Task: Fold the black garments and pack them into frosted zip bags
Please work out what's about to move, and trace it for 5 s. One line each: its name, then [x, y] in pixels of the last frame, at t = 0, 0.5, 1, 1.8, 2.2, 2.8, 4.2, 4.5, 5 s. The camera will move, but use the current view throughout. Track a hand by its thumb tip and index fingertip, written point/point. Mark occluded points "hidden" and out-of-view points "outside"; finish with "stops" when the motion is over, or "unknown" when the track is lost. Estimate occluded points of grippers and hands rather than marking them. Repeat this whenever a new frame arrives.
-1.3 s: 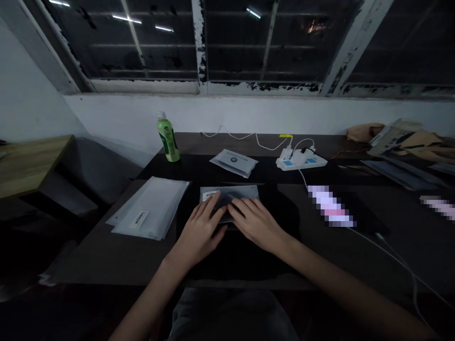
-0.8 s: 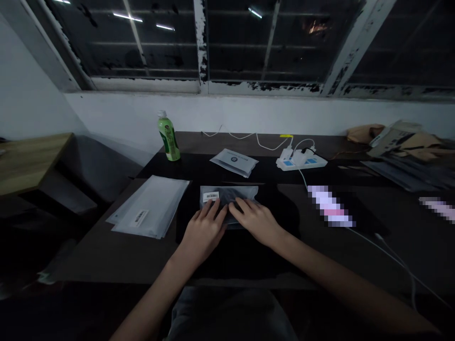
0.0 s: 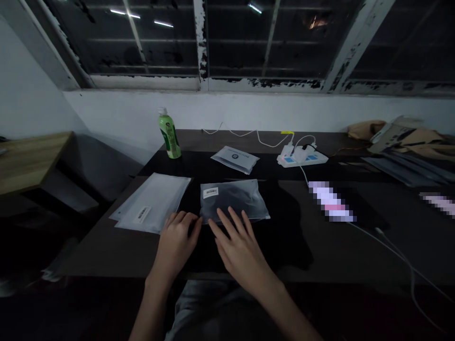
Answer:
frosted zip bag with black garment: [233, 200] [234, 202] [226, 200] [225, 202] [224, 203] [230, 204] [228, 199] [225, 157] [217, 161]
left hand: [200, 219]/[199, 223] [212, 217]/[215, 209] [252, 224]/[259, 217] [250, 229]/[254, 228] [236, 227]/[242, 225] [212, 223]/[224, 220] [207, 225]/[210, 204] [203, 227]/[205, 207] [203, 226]/[207, 210]
right hand: [219, 241]/[210, 220] [272, 224]/[265, 208] [268, 221]/[258, 220] [266, 228]/[255, 230] [264, 225]/[255, 229] [274, 220]/[265, 227] [249, 214]/[233, 199] [247, 168]/[237, 156] [243, 185]/[237, 180]

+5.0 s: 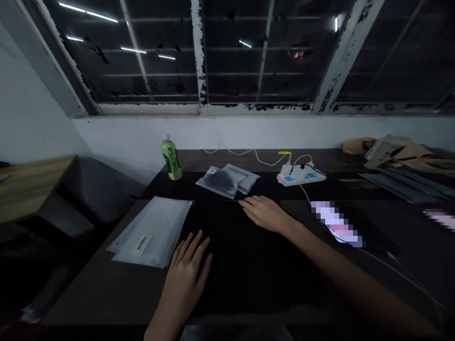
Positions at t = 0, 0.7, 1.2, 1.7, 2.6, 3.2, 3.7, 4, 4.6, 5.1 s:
black garment: [245, 254] [245, 253] [248, 272] [254, 286] [248, 272] [222, 272] [206, 280] [206, 276] [219, 238] [220, 246]
left hand: [206, 257]/[210, 239] [193, 203]/[196, 204] [172, 273]/[174, 275] [232, 272]/[237, 255] [215, 264]/[217, 248] [229, 278]/[231, 261] [173, 254]/[168, 239] [190, 259]/[189, 247] [241, 257]/[242, 243] [228, 231]/[236, 220]
right hand: [246, 209]/[239, 203] [278, 203]/[273, 205] [331, 292]/[309, 278] [262, 277]/[252, 258] [287, 243]/[290, 252] [230, 250]/[226, 251] [236, 264]/[238, 263] [227, 265]/[230, 259] [261, 226]/[257, 215] [220, 273]/[224, 248]

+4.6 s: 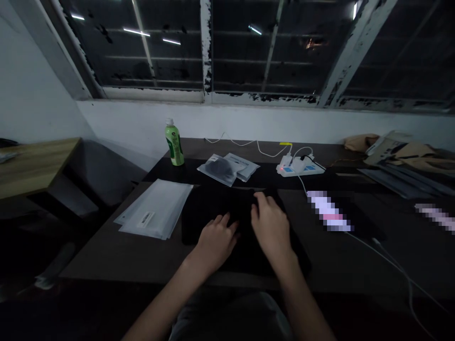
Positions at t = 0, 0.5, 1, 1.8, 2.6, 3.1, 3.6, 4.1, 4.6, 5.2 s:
black garment: [217, 210] [218, 216] [217, 216] [218, 216] [234, 226] stops
frosted zip bag: [157, 208] [157, 208] [157, 208] [166, 190] [239, 195] [235, 195] [235, 195] [234, 195] [233, 192] [235, 196]
left hand: [237, 233]/[239, 222] [225, 210]/[234, 201] [190, 205]/[185, 192] [166, 205]/[164, 204] [224, 221]/[244, 206] [214, 224]/[243, 204] [214, 223]/[232, 213] [216, 227]/[231, 221] [219, 223]/[227, 212] [217, 222]/[226, 221]
right hand: [257, 206]/[254, 197] [217, 243]/[221, 225] [243, 215]/[246, 215] [247, 227]/[252, 228] unknown

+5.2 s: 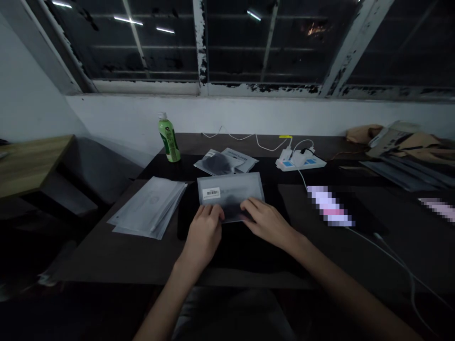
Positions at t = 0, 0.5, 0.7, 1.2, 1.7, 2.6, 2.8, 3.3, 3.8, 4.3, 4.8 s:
black garment: [232, 223] [231, 218] [230, 214] [230, 210] [231, 204] [217, 194] [215, 194] [211, 186] [214, 195] [228, 193] [237, 191]
frosted zip bag: [230, 195] [228, 195] [226, 193] [226, 192] [225, 188] [218, 189] [217, 190] [213, 183] [216, 191] [226, 191] [237, 190]
left hand: [214, 221]/[223, 220] [216, 229]/[224, 215] [213, 217]/[220, 215] [227, 219]/[234, 194] [227, 203]/[238, 194] [237, 217]/[242, 210] [234, 218]/[240, 213] [221, 200]/[226, 200] [232, 217]/[238, 212] [222, 205]/[223, 209] [207, 199]/[211, 197]
right hand: [247, 218]/[242, 215] [252, 224]/[241, 216] [252, 215]/[240, 210] [246, 220]/[239, 204] [244, 202]/[239, 198] [246, 211]/[241, 214] [246, 214]/[243, 220] [257, 200]/[254, 199] [242, 217]/[240, 220] [261, 201]/[259, 209] [260, 203]/[250, 189]

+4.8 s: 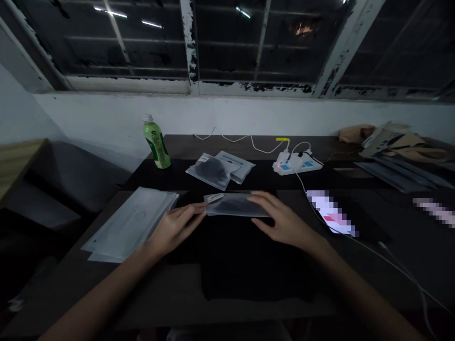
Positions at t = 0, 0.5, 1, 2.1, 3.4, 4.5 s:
frosted zip bag: [235, 205] [262, 157] [247, 158] stops
black garment: [252, 254] [252, 254] [245, 242] [233, 255] [226, 256] [222, 267]
left hand: [200, 217]/[205, 214] [203, 215]/[203, 202] [197, 198]/[200, 193] [156, 289]/[157, 279] [285, 301]/[257, 249] [207, 266]/[215, 260]
right hand: [259, 217]/[248, 201] [272, 167]/[272, 158] [262, 193]/[258, 194] [328, 296]/[306, 294] [266, 234]/[263, 233] [237, 253]/[243, 259]

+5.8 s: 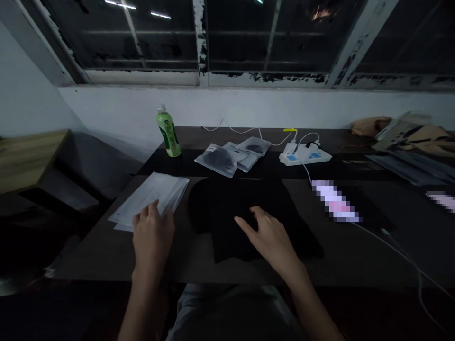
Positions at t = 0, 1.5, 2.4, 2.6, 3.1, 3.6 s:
black garment: [224, 208] [240, 222] [237, 219] [238, 217] stops
frosted zip bag: [150, 194] [243, 192] [235, 192] stops
left hand: [170, 209]/[162, 201] [221, 225]/[248, 209] [214, 220]/[226, 209] [213, 220]/[227, 210] [214, 221]/[227, 208] [219, 228]/[237, 209]
right hand: [241, 217]/[249, 211] [257, 219]/[242, 217] [254, 214]/[243, 206] [260, 211]/[254, 209] [260, 201]/[257, 197] [260, 231]/[244, 217]

